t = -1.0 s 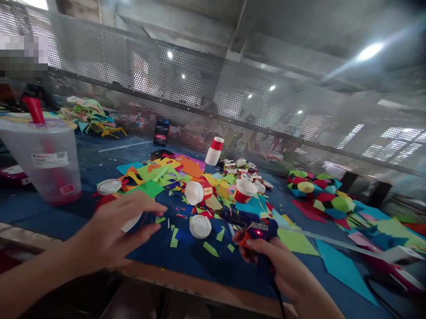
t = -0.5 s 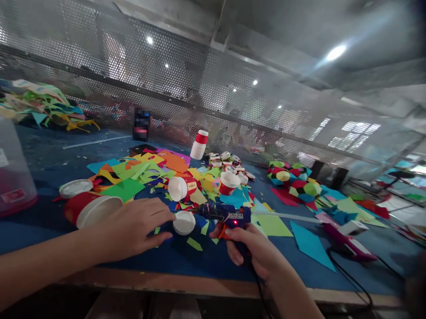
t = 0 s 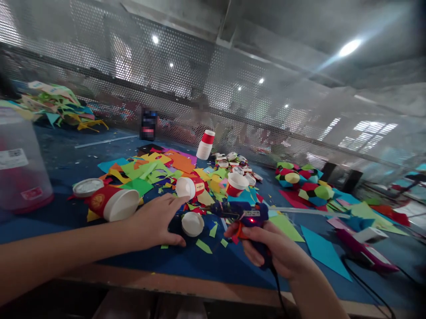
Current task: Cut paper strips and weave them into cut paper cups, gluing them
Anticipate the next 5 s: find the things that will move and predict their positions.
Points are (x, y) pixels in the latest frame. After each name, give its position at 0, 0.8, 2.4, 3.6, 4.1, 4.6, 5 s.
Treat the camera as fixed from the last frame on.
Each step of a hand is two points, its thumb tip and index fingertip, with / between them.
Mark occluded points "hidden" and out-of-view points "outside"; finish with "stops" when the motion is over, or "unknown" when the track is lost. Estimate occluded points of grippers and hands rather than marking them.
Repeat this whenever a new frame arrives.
blue hot glue gun: (248, 214) (245, 228) (272, 226) (344, 246) (256, 244) (264, 246) (269, 244)
red and white paper cup: (113, 204) (113, 204) (118, 204) (270, 223) stops
white cut paper cup base: (192, 224) (190, 222) (190, 235) (190, 235) (190, 235) (184, 231) (185, 233)
left hand: (182, 242)/(187, 199) (186, 234)/(193, 204) (118, 222)/(127, 192) (250, 208)/(261, 197) (182, 250)/(199, 208) (177, 234)/(190, 205) (204, 267)/(213, 255)
right hand: (238, 228)/(230, 237) (233, 239)/(232, 244) (261, 233)/(254, 241) (326, 246)/(318, 246) (245, 250)/(252, 280) (252, 252)/(247, 269) (256, 250)/(248, 257)

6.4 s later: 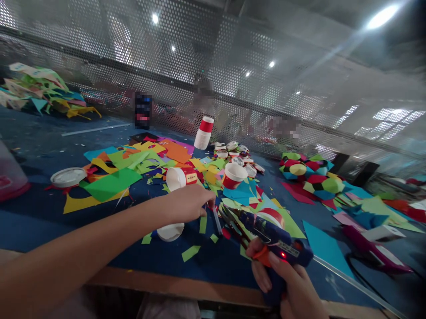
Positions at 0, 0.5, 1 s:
left hand: (204, 214)/(209, 210) (181, 283)/(192, 288) (203, 252)/(215, 250)

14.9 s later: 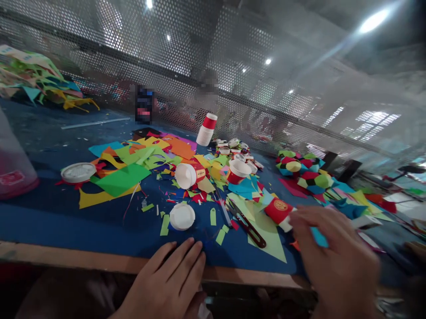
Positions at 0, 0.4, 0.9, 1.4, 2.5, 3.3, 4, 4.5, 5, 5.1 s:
white cut paper cup base: (182, 216) (182, 216) (182, 216) (182, 216) (190, 204) (195, 200) stops
left hand: (207, 282)/(207, 256) (191, 274)/(195, 254) (163, 232)/(170, 225) (168, 226)/(175, 197) (170, 237)/(177, 225) (171, 235)/(173, 229) (192, 240)/(200, 241) (198, 239)/(203, 246) (200, 238)/(195, 241) (200, 238)/(195, 242)

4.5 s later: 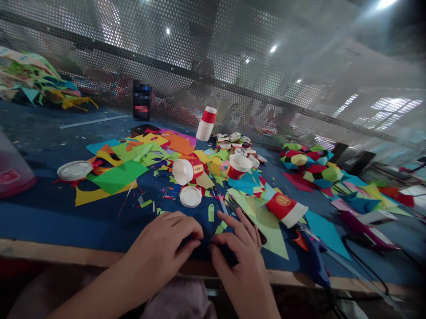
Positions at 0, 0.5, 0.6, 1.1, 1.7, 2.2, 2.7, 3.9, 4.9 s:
dark blue paper strip: (205, 244) (202, 245) (202, 244) (202, 245) (202, 248) (198, 241) (191, 239) (188, 239) (188, 232)
left hand: (193, 236)/(199, 242) (194, 235)/(189, 238) (193, 236)/(188, 239) (189, 237)/(187, 247) (189, 241)/(185, 253) (182, 234)/(176, 247) (178, 232)/(173, 245) (175, 234)/(171, 247) (178, 230)/(175, 236)
right hand: (217, 245)/(210, 247) (217, 244)/(212, 250) (216, 243)/(211, 249) (216, 243)/(212, 249) (212, 244)/(212, 253) (210, 246)/(207, 240) (221, 244)/(224, 236) (253, 262)/(249, 258) (242, 252)/(247, 270)

